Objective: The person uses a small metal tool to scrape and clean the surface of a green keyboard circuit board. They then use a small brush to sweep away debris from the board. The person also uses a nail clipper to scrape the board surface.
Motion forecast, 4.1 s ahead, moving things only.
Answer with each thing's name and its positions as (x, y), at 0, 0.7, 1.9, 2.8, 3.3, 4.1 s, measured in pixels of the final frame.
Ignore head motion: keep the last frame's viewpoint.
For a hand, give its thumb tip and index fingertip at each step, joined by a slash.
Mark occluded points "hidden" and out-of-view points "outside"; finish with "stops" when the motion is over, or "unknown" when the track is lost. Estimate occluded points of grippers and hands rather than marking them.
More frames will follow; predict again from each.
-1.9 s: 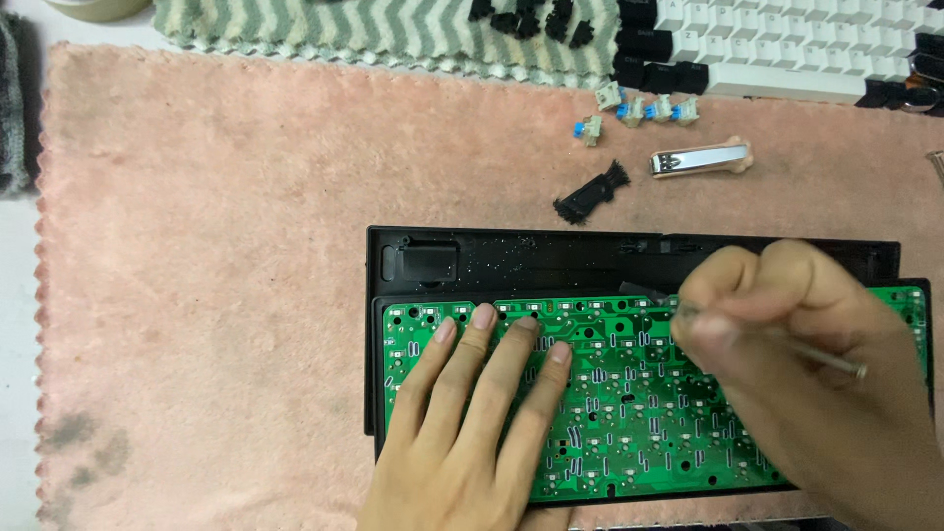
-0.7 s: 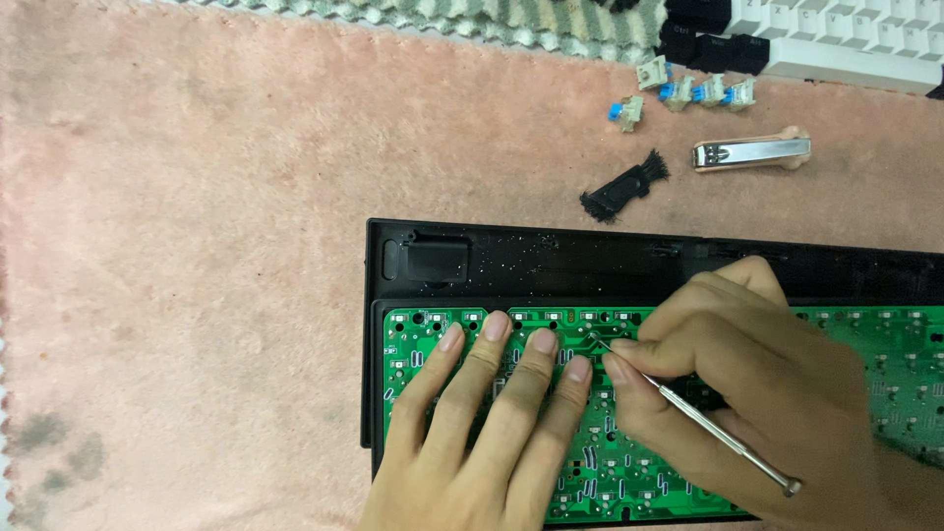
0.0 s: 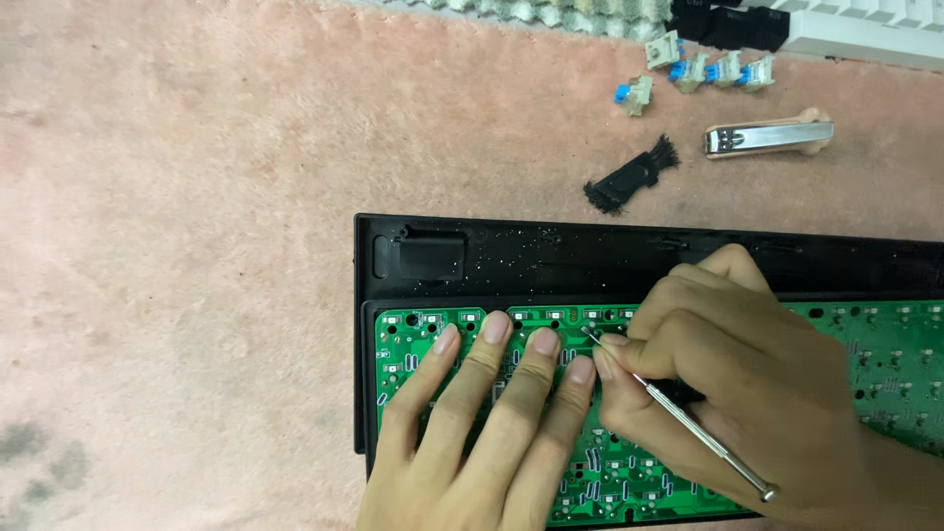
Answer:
left hand: (574, 396)/(590, 355) (573, 386)/(589, 345) (567, 384)/(588, 344) (564, 394)/(583, 342) (561, 390)/(582, 343) (624, 515)/(587, 348)

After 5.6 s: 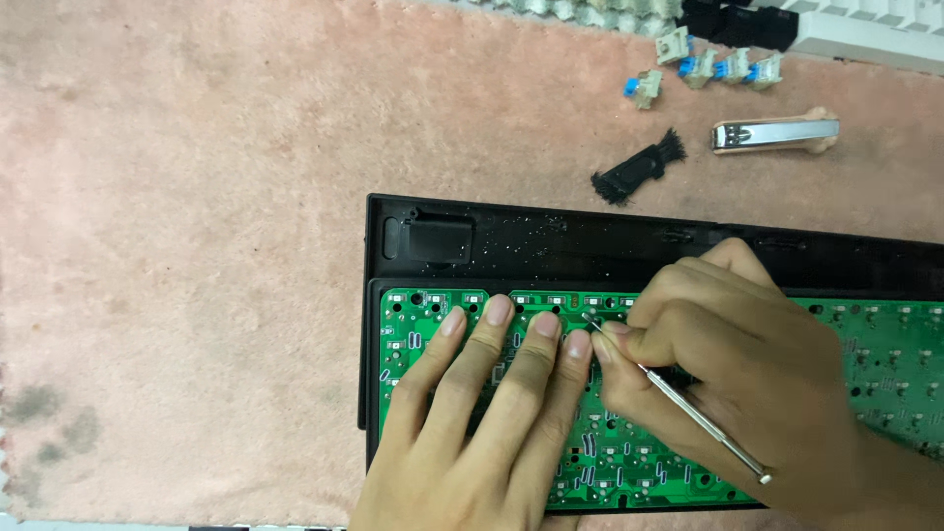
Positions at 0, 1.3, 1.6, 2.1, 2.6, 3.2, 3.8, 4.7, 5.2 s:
small silver screwdriver: (679, 400) (682, 401) (678, 400) (676, 395) (676, 394) outside (859, 290) (697, 334) (806, 201)
green keyboard circuit board: (689, 401) (666, 398) (663, 398) (665, 396) (664, 395) (674, 431) (655, 442) (642, 454) (666, 444)
small black brush: (639, 167) (639, 167) (639, 167) (639, 167) (639, 167) (639, 167) (632, 260) (579, 331) (639, 165)
left hand: (571, 410)/(588, 334) (592, 487)/(581, 334) (577, 473)/(581, 334) (602, 514)/(580, 334) (606, 511)/(579, 333) (563, 440)/(580, 376) (541, 502)/(543, 404) (520, 486)/(538, 408) outside/(556, 405)
right hand: (592, 344)/(642, 375) (593, 351)/(640, 379) (598, 357)/(639, 378) (599, 352)/(642, 373) (595, 346)/(639, 370) (842, 178)/(757, 161) (680, 303)/(646, 299) (646, 401)/(679, 372) (652, 250)/(797, 240)

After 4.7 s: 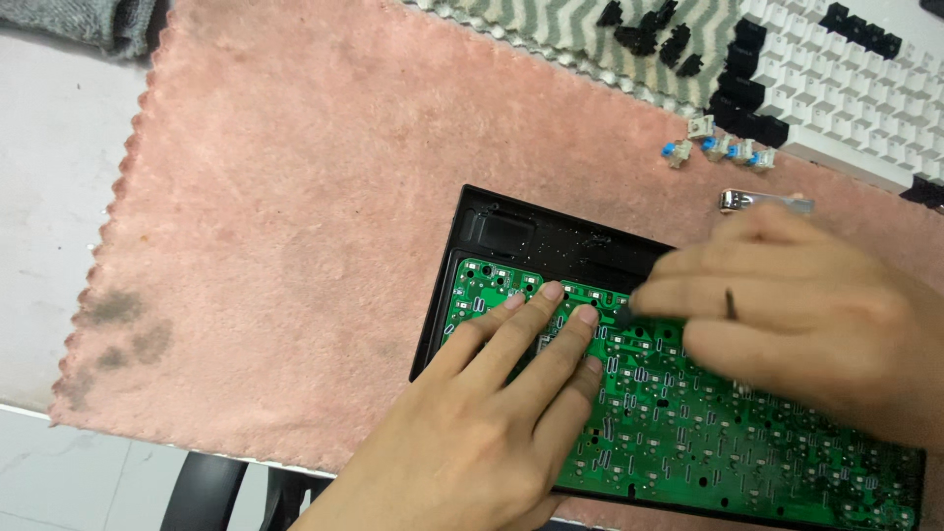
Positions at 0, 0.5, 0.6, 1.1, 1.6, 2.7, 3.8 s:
small silver screwdriver: (732, 310) (806, 236) (901, 265) (739, 285) (768, 270) (759, 311) (734, 287)
green keyboard circuit board: (676, 406) (693, 403) (692, 405) (720, 401) (729, 397) (730, 394) (767, 459)
small black brush: (628, 314) (680, 202) (679, 191) stops
left hand: (572, 428)/(590, 369) (626, 493)/(602, 371) (619, 509)/(606, 370) (646, 524)/(618, 339) (657, 491)/(624, 339) (654, 478)/(618, 352) (662, 412)/(673, 419)
right hand: (693, 352)/(710, 344) (689, 262)/(797, 263) (847, 232)/(807, 236) (699, 305)/(692, 286) (740, 260)/(778, 248) (689, 306)/(700, 304) (712, 324)/(677, 286)

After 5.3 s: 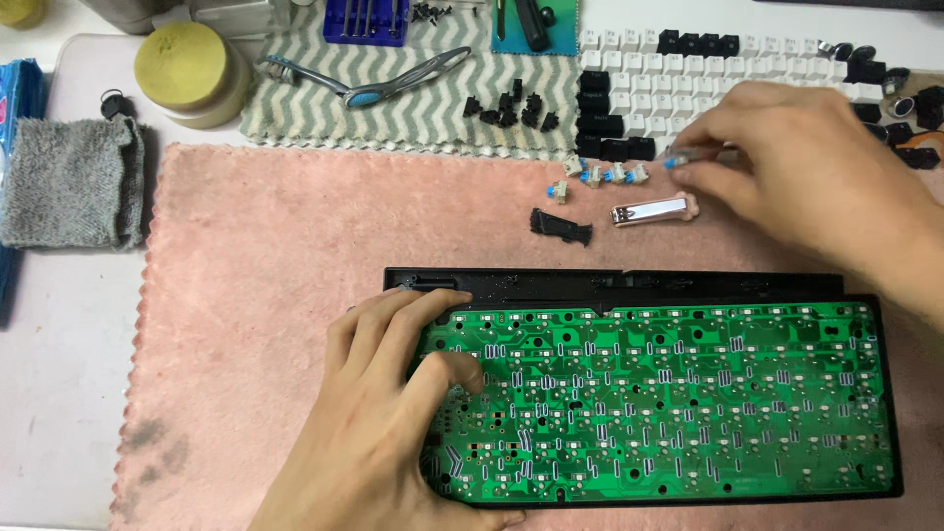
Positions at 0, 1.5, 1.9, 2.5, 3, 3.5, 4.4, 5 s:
small silver screwdriver: (726, 155) (584, 171) (679, 211) (762, 268) (819, 238) hidden hidden hidden
green keyboard circuit board: (637, 404) (600, 407) (596, 402) (572, 394) (580, 399) (593, 411) (592, 441) (583, 456)
pink and silver nail clipper: (655, 211) (655, 211) (655, 211) (655, 211) (655, 211) (646, 215) (680, 276) (596, 289)
blue-stem keyboard switch: (680, 159) hidden (652, 174) stops
left hand: (534, 520)/(467, 386) (527, 514)/(462, 392) (526, 510)/(483, 380) (534, 489)/(518, 345) (562, 475)/(527, 337) outside/(516, 375) (486, 525)/(531, 463) outside/(539, 477)
right hand: (682, 178)/(685, 149) (554, 200)/(551, 158) (662, 233)/(613, 254) (726, 276)/(719, 258) (778, 244)/(776, 233) (656, 221)/(656, 194) (677, 330)/(651, 211) (615, 334)/(564, 249)

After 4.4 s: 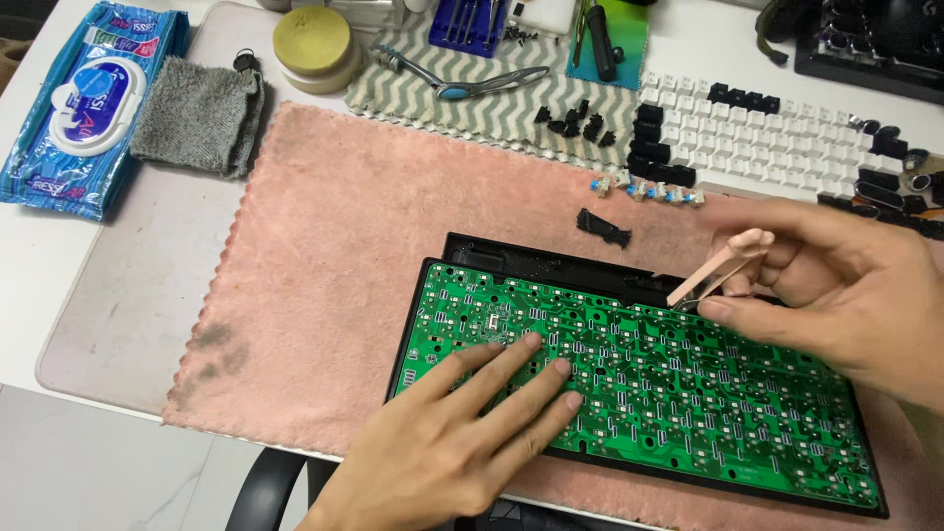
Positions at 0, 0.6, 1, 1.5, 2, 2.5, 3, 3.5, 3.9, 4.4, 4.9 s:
green keyboard circuit board: (630, 383) (631, 374) (606, 359) (605, 352) (596, 352) (596, 355) stops
pink and silver nail clipper: (718, 270) (638, 271) (633, 262) (586, 260) (579, 259) (582, 270) (583, 272) (579, 273) (589, 269) (621, 273) hidden
left hand: (528, 440)/(572, 399) (549, 427)/(587, 395) (550, 417)/(574, 384) (558, 403)/(573, 379) (544, 404)/(575, 380) (555, 407)/(577, 381) (560, 407)/(578, 383) (562, 415)/(580, 389) (553, 420)/(578, 394) (559, 425)/(575, 394) (561, 436)/(575, 399)
right hand: (708, 318)/(700, 214) (653, 315)/(618, 239) (647, 307)/(618, 234) (611, 308)/(568, 248) (605, 314)/(565, 241) (605, 313)/(578, 268) (595, 308)/(582, 285) (586, 299)/(582, 291) (614, 305)/(588, 277) (618, 294)/(601, 292) (605, 324)/(584, 311)

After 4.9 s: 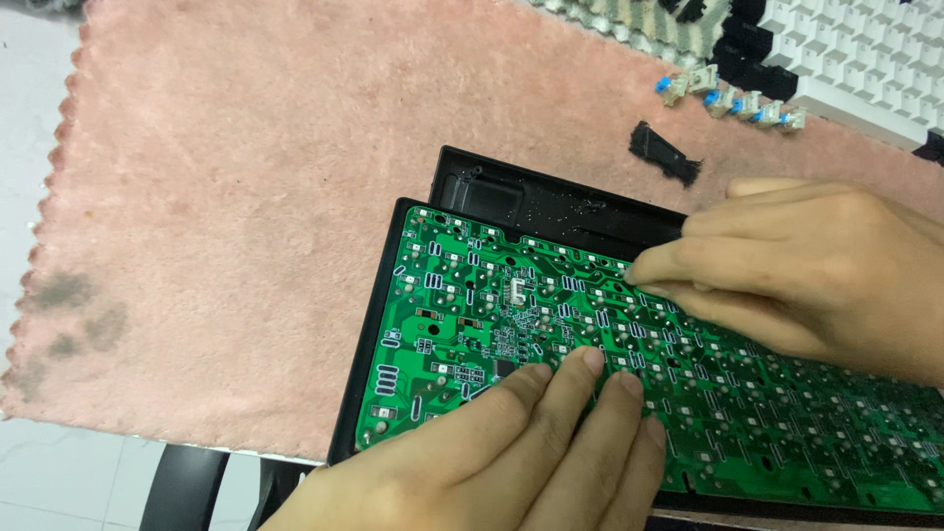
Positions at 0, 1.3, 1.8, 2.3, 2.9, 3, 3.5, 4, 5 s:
green keyboard circuit board: (677, 375) (675, 379) (676, 378) (677, 378) (675, 382) (675, 382) (670, 386) (661, 388) (657, 358)
pink and silver nail clipper: hidden (703, 223) (653, 220) (655, 229) (658, 228) (659, 228) (654, 230) (667, 236) hidden
left hand: (627, 494)/(642, 428) (620, 477)/(643, 420) (625, 479)/(642, 429) (623, 472)/(640, 426) (626, 473)/(644, 431) (630, 475)/(648, 432) (620, 494)/(645, 434) (589, 459)/(639, 425) (540, 448)/(586, 410)
right hand: (669, 297)/(639, 275) (709, 282)/(663, 159) (659, 279)/(616, 175) (639, 282)/(612, 168) (621, 260)/(625, 214) (617, 254)/(622, 223) (642, 256)/(619, 213) (675, 271)/(649, 237) unknown

